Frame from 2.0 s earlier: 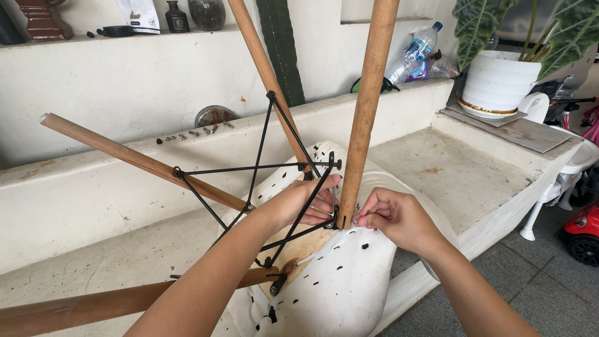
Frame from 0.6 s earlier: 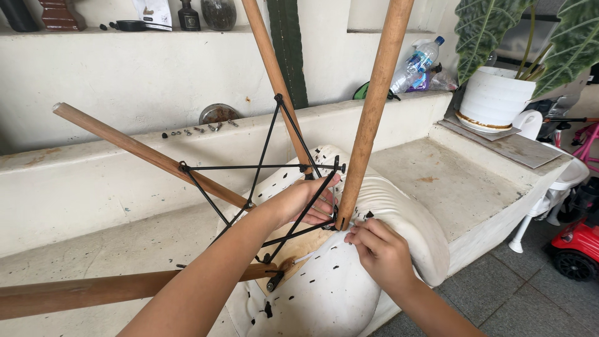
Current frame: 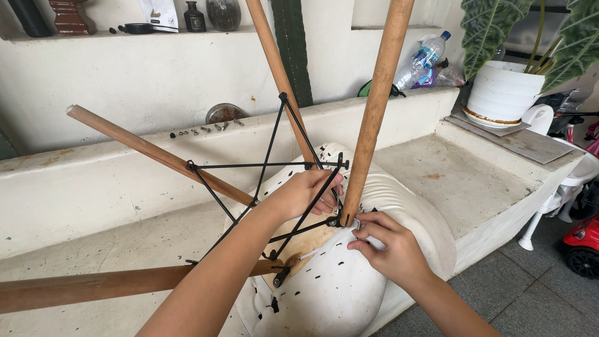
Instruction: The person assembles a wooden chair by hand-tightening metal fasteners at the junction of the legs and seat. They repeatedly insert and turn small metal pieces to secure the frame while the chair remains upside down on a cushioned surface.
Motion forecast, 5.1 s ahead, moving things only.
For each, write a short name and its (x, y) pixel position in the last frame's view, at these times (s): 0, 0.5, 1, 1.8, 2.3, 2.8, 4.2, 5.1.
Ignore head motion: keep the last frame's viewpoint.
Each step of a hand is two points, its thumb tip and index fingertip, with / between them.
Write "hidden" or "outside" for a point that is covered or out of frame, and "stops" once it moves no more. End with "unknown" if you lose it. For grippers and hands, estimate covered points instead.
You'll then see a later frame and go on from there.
small flat metal wrench: (337, 198) (337, 203) (338, 201) (335, 199) (331, 195) (325, 194) (333, 205) (333, 206)
left hand: (341, 173)/(338, 195) (335, 206)/(334, 200) (338, 204)/(332, 197) (338, 190)/(333, 189) (335, 192)/(331, 187) (332, 189)/(325, 183) (337, 212)/(327, 210) (338, 214)/(332, 211)
right hand: (350, 245)/(358, 240) (350, 245)/(357, 238) (349, 246)/(356, 238) (351, 242)/(355, 241) (351, 245)/(355, 236) (354, 246)/(359, 239) (353, 221)/(358, 220) (356, 221)/(360, 220)

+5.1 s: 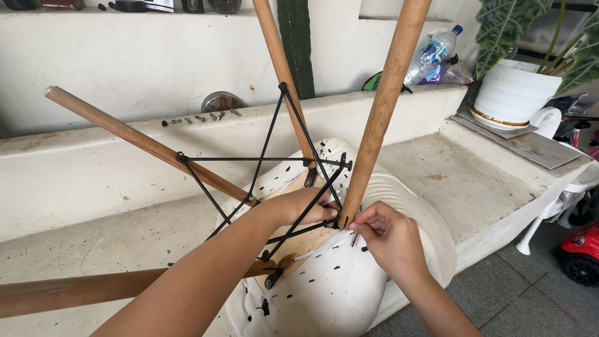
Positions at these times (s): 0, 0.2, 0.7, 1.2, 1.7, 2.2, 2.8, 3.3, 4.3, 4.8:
silver L-shaped hex key: (355, 237) (354, 235) (355, 229) (360, 227) (359, 219) (360, 221) (353, 210) (353, 196) (342, 246) (355, 251)
small flat metal wrench: (330, 206) (331, 205) (332, 204) (332, 213) (306, 197) (317, 197) (299, 170) (302, 165) (320, 198) hidden
left hand: (335, 215)/(329, 211) (334, 211)/(330, 210) (333, 211)/(331, 214) (330, 202)/(331, 211) (313, 181)/(304, 187) (318, 179)/(312, 184) (309, 171)/(306, 185) (308, 163)/(311, 172) (320, 199)/(314, 203) (329, 222)/(323, 223)
right hand: (354, 224)/(358, 223) (345, 250)/(356, 227) (344, 246)/(352, 238) (358, 247)/(359, 240) (368, 216)/(366, 216) (365, 208)/(361, 210) (358, 197)/(356, 199) (354, 188)/(354, 187) (349, 245)/(351, 246) (365, 256)/(364, 253)

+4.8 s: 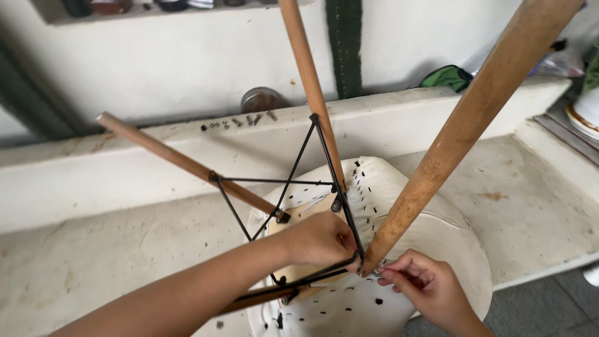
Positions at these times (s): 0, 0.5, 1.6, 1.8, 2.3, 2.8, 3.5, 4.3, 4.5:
silver L-shaped hex key: (379, 272) (368, 253) stops
small flat metal wrench: hidden hidden (333, 241) (333, 238) (336, 240) (342, 249) stops
left hand: (354, 262)/(346, 259) (351, 273)/(339, 260) (343, 249)/(344, 244) (339, 247)/(336, 240) (340, 249)/(340, 240) (340, 257)/(345, 250) (341, 259)/(348, 251) (340, 259)/(346, 250) (343, 258)/(351, 246)
right hand: (390, 278)/(389, 274) (377, 252)/(379, 251) (377, 250)/(377, 248) (377, 251)/(376, 249) stops

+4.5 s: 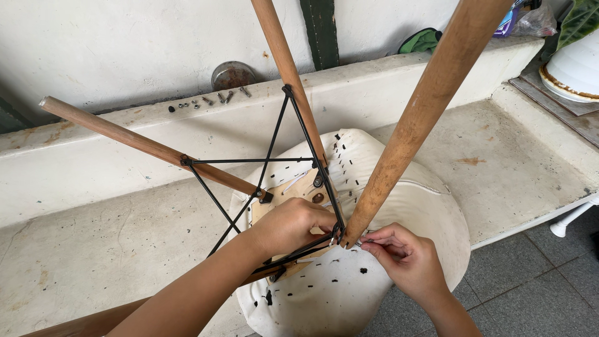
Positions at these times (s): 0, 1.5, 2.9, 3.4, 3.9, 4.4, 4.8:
right hand: (368, 247)/(370, 241) (365, 257)/(364, 256) (367, 265)/(365, 263) (365, 267)/(364, 264) (367, 264)/(366, 261) (377, 251)/(375, 245) (377, 249)/(375, 245)

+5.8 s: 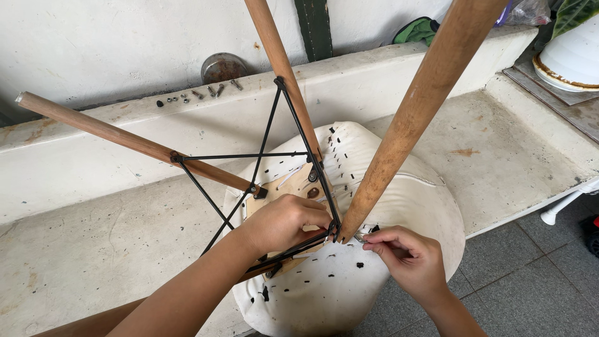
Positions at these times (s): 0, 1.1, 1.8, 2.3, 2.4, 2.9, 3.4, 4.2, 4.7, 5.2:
silver L-shaped hex key: (361, 239) (358, 235) (355, 241) (356, 245) (357, 244) (361, 247) (364, 235) (358, 236) (359, 235) (351, 245)
right hand: (372, 246)/(370, 240) (369, 236)/(368, 231) (360, 253)/(356, 254) (361, 265)/(355, 262) (363, 264)/(356, 262) (359, 266)/(357, 267) (371, 232)/(370, 228) (365, 232)/(368, 228) (365, 235)/(367, 227) (353, 266)/(350, 263)

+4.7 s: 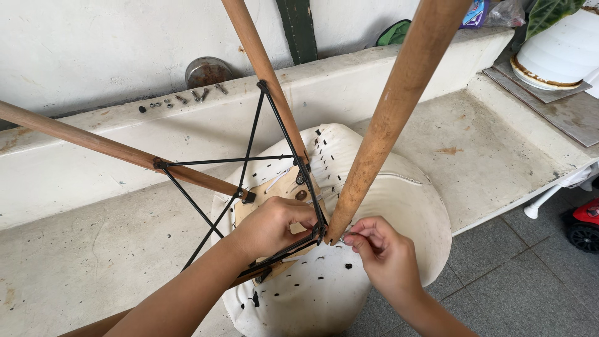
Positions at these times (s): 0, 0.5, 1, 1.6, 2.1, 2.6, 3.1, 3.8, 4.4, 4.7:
silver L-shaped hex key: (346, 237) (338, 247) (342, 249) (343, 255) (339, 257) (337, 249) (357, 245) (367, 247) (356, 245) (357, 239)
small flat metal wrench: hidden hidden hidden (304, 197) (311, 217) (314, 224) (317, 222) (316, 226) (310, 216) (312, 221)
left hand: (312, 235)/(312, 229) (313, 235)/(315, 228) (313, 232)/(313, 226) (304, 205)/(305, 212) (318, 233)/(319, 227) (321, 229)/(329, 224) (322, 229)/(330, 223) (322, 230)/(331, 226) (317, 233)/(319, 229) (318, 234)/(322, 227)
right hand: (352, 236)/(354, 229) (341, 268)/(337, 265) (338, 281)/(333, 277) (335, 263)/(341, 249) (335, 272)/(340, 249) (346, 251)/(347, 250) (358, 249)/(363, 235) (371, 256)/(359, 237) (353, 253)/(356, 247) (354, 251)/(355, 242)

